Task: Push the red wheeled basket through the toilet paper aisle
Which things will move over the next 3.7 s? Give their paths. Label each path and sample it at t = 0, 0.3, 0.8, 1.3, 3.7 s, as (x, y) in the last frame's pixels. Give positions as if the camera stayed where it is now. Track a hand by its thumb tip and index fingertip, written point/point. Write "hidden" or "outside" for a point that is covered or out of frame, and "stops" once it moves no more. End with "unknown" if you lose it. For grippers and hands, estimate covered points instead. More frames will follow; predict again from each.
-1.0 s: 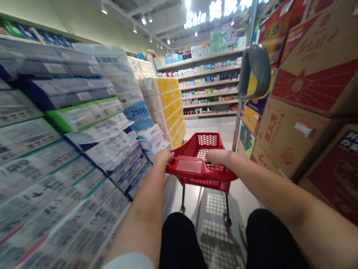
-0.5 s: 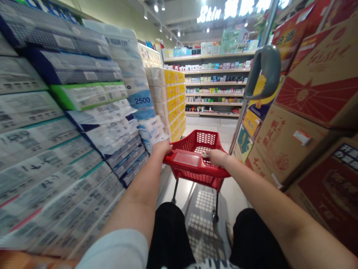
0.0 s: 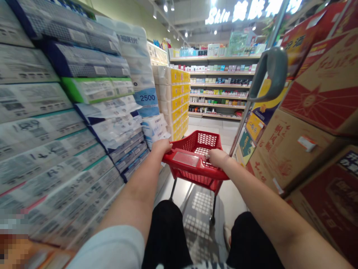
small whitish cleaning rag: (206, 156) (205, 156) (203, 156) (202, 156) (199, 153)

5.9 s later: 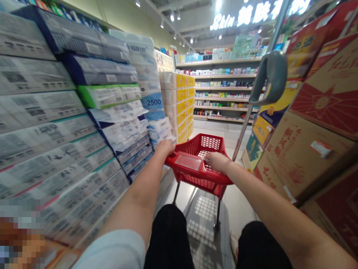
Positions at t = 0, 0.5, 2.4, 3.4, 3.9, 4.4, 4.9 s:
small whitish cleaning rag: (205, 159) hidden (207, 160) (206, 169) (208, 172) (204, 174) (197, 165)
left hand: (175, 145)/(172, 143) (188, 142)/(187, 145) (203, 143)/(200, 149) (200, 145)/(197, 148) (199, 145)/(197, 149) (199, 145)/(196, 149) (196, 145)/(192, 149)

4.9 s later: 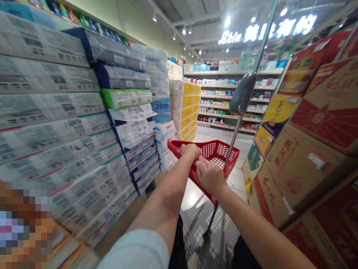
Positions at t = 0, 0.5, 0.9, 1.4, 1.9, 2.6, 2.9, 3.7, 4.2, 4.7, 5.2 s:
red wheeled shopping basket: (208, 166) (205, 163) (206, 163) (201, 162) (199, 161) stops
small whitish cleaning rag: (199, 166) (207, 161) (208, 159) (209, 163) (210, 164) (211, 161) (210, 162) (211, 162) (215, 165) stops
left hand: (199, 147)/(194, 151) (204, 146)/(200, 150) (207, 148)/(202, 152) (207, 151)/(201, 153) (207, 151)/(201, 153) (207, 150)/(202, 152) (207, 150)/(202, 152) (207, 150)/(201, 153) (207, 150)/(202, 152) (207, 150)/(201, 153) (204, 150)/(199, 153)
right hand: (199, 167)/(199, 165) (207, 164)/(208, 162) (208, 160)/(209, 164) (212, 175)/(207, 166) (212, 168)/(210, 164) (212, 163)/(214, 166) (212, 168)/(212, 162) (213, 167)/(212, 163) (217, 167)/(214, 162) (222, 163)/(217, 163) (220, 171)/(217, 165)

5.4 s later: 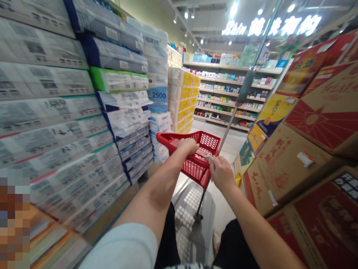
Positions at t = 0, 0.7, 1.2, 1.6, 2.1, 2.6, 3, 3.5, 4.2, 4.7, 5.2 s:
red wheeled shopping basket: (194, 155) (195, 155) (197, 156) (197, 156) (198, 156) (199, 156) (202, 157) (207, 157) (209, 158) (209, 161) (210, 162)
small whitish cleaning rag: (209, 160) (206, 159) (203, 160) (206, 160) (202, 160) (199, 161) (191, 160) (191, 161) (190, 163) (189, 165) (189, 168)
left hand: (200, 144)/(195, 147) (200, 145)/(194, 147) (201, 144)/(196, 147) (201, 144)/(196, 147) (199, 140)/(194, 145) (194, 139)/(190, 144) (192, 144)/(188, 145) (190, 142)/(186, 143) (190, 142)/(185, 143) stops
right hand: (211, 161)/(210, 162) (207, 159)/(205, 160) (205, 159)/(205, 160) (206, 161)/(204, 161) (202, 160)/(201, 159) (199, 163)/(197, 159) (193, 168)/(191, 161) (195, 170)/(192, 161) (195, 172)/(190, 164) (193, 169)/(189, 166) (193, 175)/(190, 166)

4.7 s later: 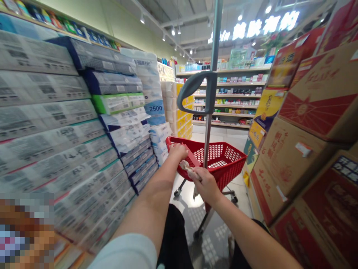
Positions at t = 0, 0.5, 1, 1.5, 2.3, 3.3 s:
red wheeled shopping basket: (209, 164) (210, 165) (209, 164) (209, 165) (207, 172) (210, 172)
small whitish cleaning rag: (189, 170) (189, 173) (190, 171) (197, 182) (206, 188) (206, 182)
left hand: (188, 150)/(185, 150) (188, 150)/(184, 151) (188, 149)/(184, 150) (202, 159)/(202, 165) (207, 168)/(205, 171) (199, 165)/(198, 165)
right hand: (193, 174)/(189, 171) (194, 179)/(190, 171) (196, 177)/(191, 170) (197, 170)/(195, 170) (205, 181)/(202, 174) (204, 177)/(203, 174)

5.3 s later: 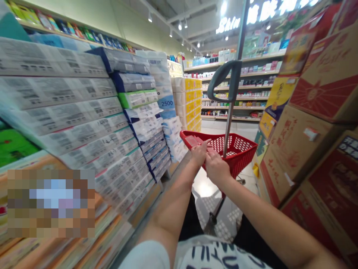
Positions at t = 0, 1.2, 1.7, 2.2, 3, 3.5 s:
small whitish cleaning rag: (208, 152) (211, 170) (214, 173) (212, 174) (211, 163) hidden
left hand: (206, 143)/(211, 142) (211, 154)/(212, 157) (211, 156)/(211, 161) (209, 154)/(211, 162) (204, 153)/(211, 152) (223, 146)/(215, 136)
right hand: (207, 162)/(204, 156) (213, 162)/(212, 158) (214, 162)/(214, 157) (214, 164)/(212, 164) (218, 169)/(210, 162) (222, 158)/(217, 150)

